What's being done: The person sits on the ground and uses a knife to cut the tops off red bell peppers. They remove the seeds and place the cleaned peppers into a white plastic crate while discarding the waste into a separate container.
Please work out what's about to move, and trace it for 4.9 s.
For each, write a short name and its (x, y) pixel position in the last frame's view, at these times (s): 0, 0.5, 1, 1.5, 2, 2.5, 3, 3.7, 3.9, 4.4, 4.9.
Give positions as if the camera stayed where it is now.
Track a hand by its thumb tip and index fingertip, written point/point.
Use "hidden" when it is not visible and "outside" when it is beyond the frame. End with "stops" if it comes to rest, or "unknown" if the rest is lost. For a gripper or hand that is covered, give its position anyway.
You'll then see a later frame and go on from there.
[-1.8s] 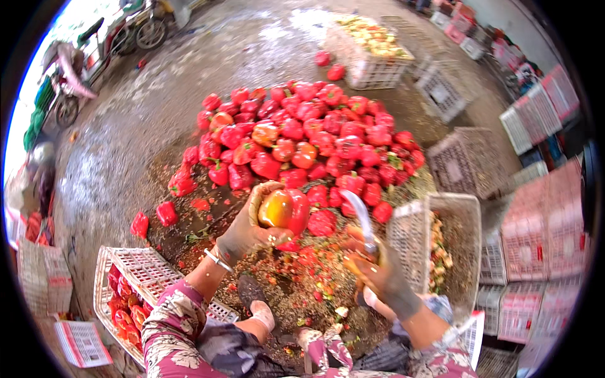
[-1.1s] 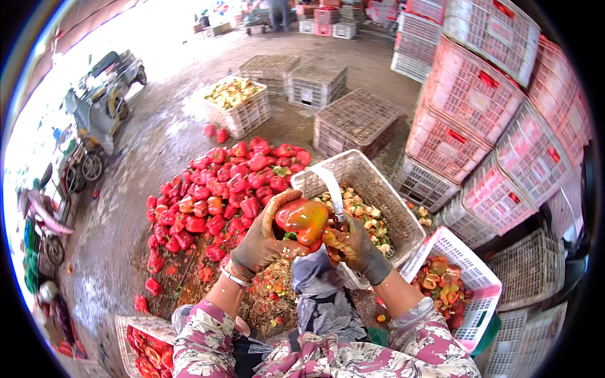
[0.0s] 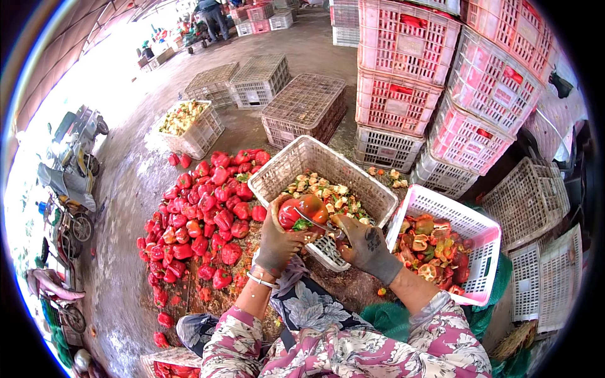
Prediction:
curved knife: (323, 227) (330, 226) (362, 229) (392, 232) (417, 233) (254, 208) (183, 230) (187, 255) (190, 257) (190, 252) (191, 241)
red and yellow-green bell pepper: (302, 213) (314, 215) (324, 223) (405, 250) (381, 224) (241, 231) (176, 251) (161, 256) (158, 257) (157, 250) (156, 259)
left hand: (321, 234)/(293, 198) (332, 234)/(297, 199) (337, 241)/(317, 206) (408, 272)/(398, 229) (395, 250)/(378, 197) (232, 233)/(229, 220) (167, 255)/(162, 248) (155, 260)/(153, 259) (152, 258)/(148, 257) (152, 256)/(151, 254) (149, 260)/(148, 257)
right hand: (340, 244)/(338, 215) (344, 247)/(347, 226) (355, 256)/(358, 231) (398, 274)/(406, 260) (412, 246)/(404, 249) (252, 238)/(253, 218) (186, 251)/(186, 247) (197, 270)/(193, 258) (201, 271)/(195, 259) (203, 259)/(194, 247) (197, 260)/(197, 247)

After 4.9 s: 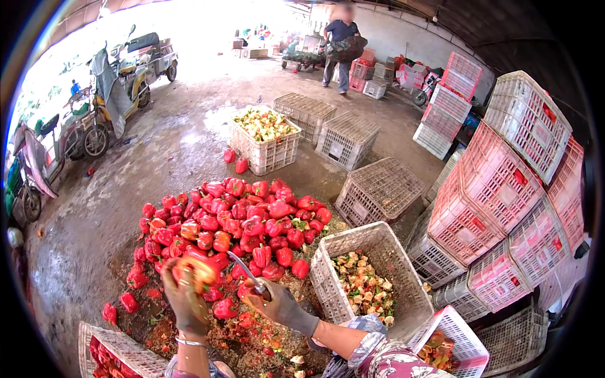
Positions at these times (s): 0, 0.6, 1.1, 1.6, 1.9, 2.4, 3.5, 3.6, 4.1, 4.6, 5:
curved knife: (250, 274) (262, 270) (252, 277) (252, 286) (254, 294) (258, 296) (201, 264) (140, 268) (195, 301) (231, 280) (244, 278)
red and yellow-green bell pepper: (196, 270) (244, 295) (248, 299) (250, 309) (250, 312) (249, 312) (188, 282) (189, 285) (194, 301) (230, 303) (242, 302)
left hand: (186, 268)/(182, 259) (235, 295)/(232, 281) (248, 299)/(238, 283) (252, 308)/(245, 294) (250, 312)/(246, 297) (248, 309)/(246, 296) (179, 285)/(177, 284) (180, 284)/(176, 284) (189, 291)/(188, 285) (223, 303)/(222, 287) (238, 298)/(239, 286)
right hand: (248, 299)/(251, 283) (252, 310)/(254, 281) (259, 312)/(251, 284) (263, 316)/(255, 287) (266, 318)/(251, 289) (262, 300)/(259, 284) (194, 280)/(188, 274) (151, 300)/(144, 285) (202, 325)/(189, 296) (235, 316)/(231, 293) (244, 318)/(237, 301)

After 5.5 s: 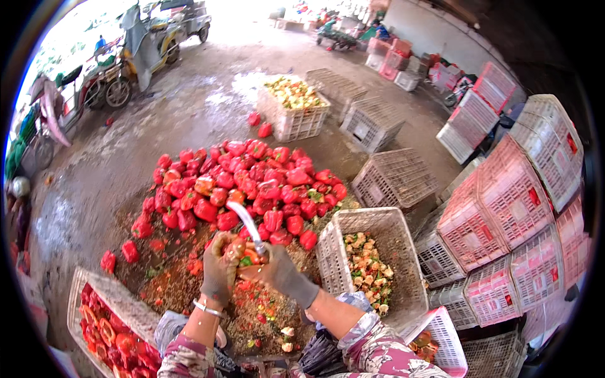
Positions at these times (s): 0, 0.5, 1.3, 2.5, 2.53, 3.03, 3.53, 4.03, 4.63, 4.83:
curved knife: (251, 227) (260, 223) (253, 229) (261, 222) (265, 220) (268, 217) (295, 204) (299, 210) (264, 233) (265, 232)
red and yellow-green bell pepper: (243, 254) (251, 254) (244, 257) (237, 249) (237, 248) (235, 248) (113, 284) hidden hidden hidden
left hand: (246, 241)/(241, 243) (251, 246)/(246, 246) (237, 239)/(240, 238) (238, 239)/(232, 228) (238, 238)/(232, 228) (236, 235)/(227, 225) (102, 268)/(90, 267) (234, 256)/(239, 259) (256, 262)/(262, 263) (251, 257)/(259, 260)
right hand: (245, 268)/(251, 246) (247, 267)/(249, 253) (245, 277)/(244, 253) (244, 266)/(245, 250) (245, 263)/(245, 250) (252, 253)/(250, 245) (290, 219)/(286, 229) (277, 230)/(275, 223) (262, 259)/(264, 240) (260, 265)/(264, 245)

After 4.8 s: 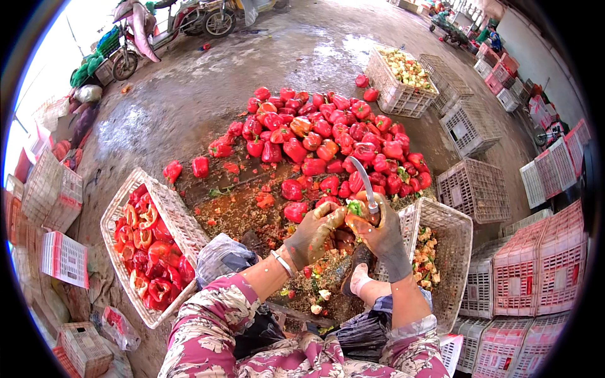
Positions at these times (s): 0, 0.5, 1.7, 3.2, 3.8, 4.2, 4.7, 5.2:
curved knife: (367, 187) (384, 184) (451, 205) (352, 157) (331, 161) (340, 164) (361, 162) (343, 178)
red bell pepper: (173, 171) (173, 171) (173, 171) (176, 185) (208, 160) (316, 180) (322, 168) (326, 170)
left hand: (341, 208)/(345, 214) (342, 202)/(350, 208) (187, 256)/(172, 244) (181, 190)/(169, 175) (215, 163)/(200, 150) (315, 196)/(325, 153) (328, 176)/(308, 138) (329, 178)/(320, 147)
right hand: (348, 219)/(359, 199) (355, 211)/(367, 202) (443, 207)/(445, 206) (343, 171)/(348, 169) (318, 172)/(319, 177) (330, 182)/(329, 171) (328, 204)/(342, 160) (326, 197)/(351, 166)

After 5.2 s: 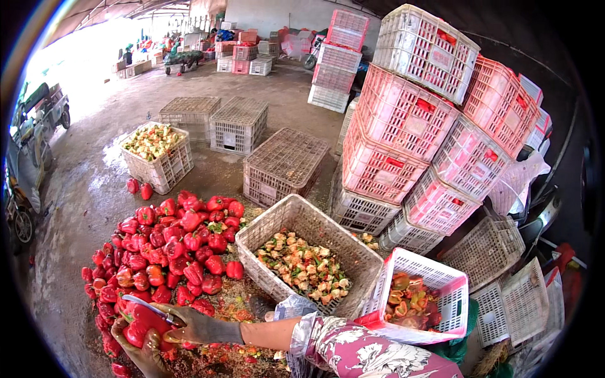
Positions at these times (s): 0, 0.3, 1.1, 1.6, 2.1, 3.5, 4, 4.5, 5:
curved knife: (159, 313) (162, 307) (174, 313) (189, 329) (176, 302) (172, 294) (208, 235) (85, 316) (174, 338)
red bell pepper: (146, 322) (147, 324) (137, 325) (131, 332) (142, 335) (171, 342) (138, 349) (139, 349) (175, 361)
left hand: (149, 329)/(124, 316) (152, 330)/(124, 315) (162, 327)/(127, 320) (144, 329)/(121, 329) (140, 333)/(124, 333) (163, 329)/(150, 329) (118, 344)/(120, 345) (120, 339)/(118, 338) (167, 342)/(163, 332)
right hand: (167, 335)/(153, 300) (175, 333)/(162, 306) (188, 333)/(180, 321) (209, 342)/(199, 334) (189, 329)/(181, 310) (184, 328)/(174, 318) (185, 249)/(182, 257) (119, 355)/(108, 347) (184, 352)/(159, 332)

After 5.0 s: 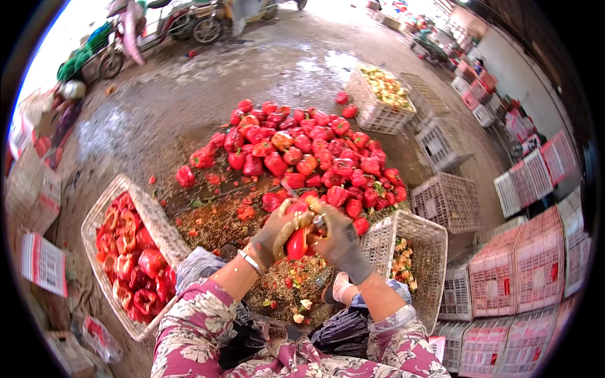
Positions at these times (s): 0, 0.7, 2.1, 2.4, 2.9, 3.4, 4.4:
curved knife: (317, 217) (336, 204) (466, 263) (460, 254) (457, 254) hidden hidden
red bell pepper: (297, 230) (316, 243) (144, 228) (150, 270) (147, 258) stops
left hand: (308, 213)/(306, 204) (314, 253)/(321, 241) (130, 206)/(141, 203) (175, 282)/(162, 263) (185, 284)/(179, 280) (191, 268)/(186, 263) (155, 313)/(155, 303)
right hand: (306, 232)/(313, 201) (326, 238)/(330, 215) (446, 243)/(448, 236) (451, 249)/(451, 244) (450, 250)/(447, 251) (433, 242)/(434, 240) (442, 260)/(442, 264)

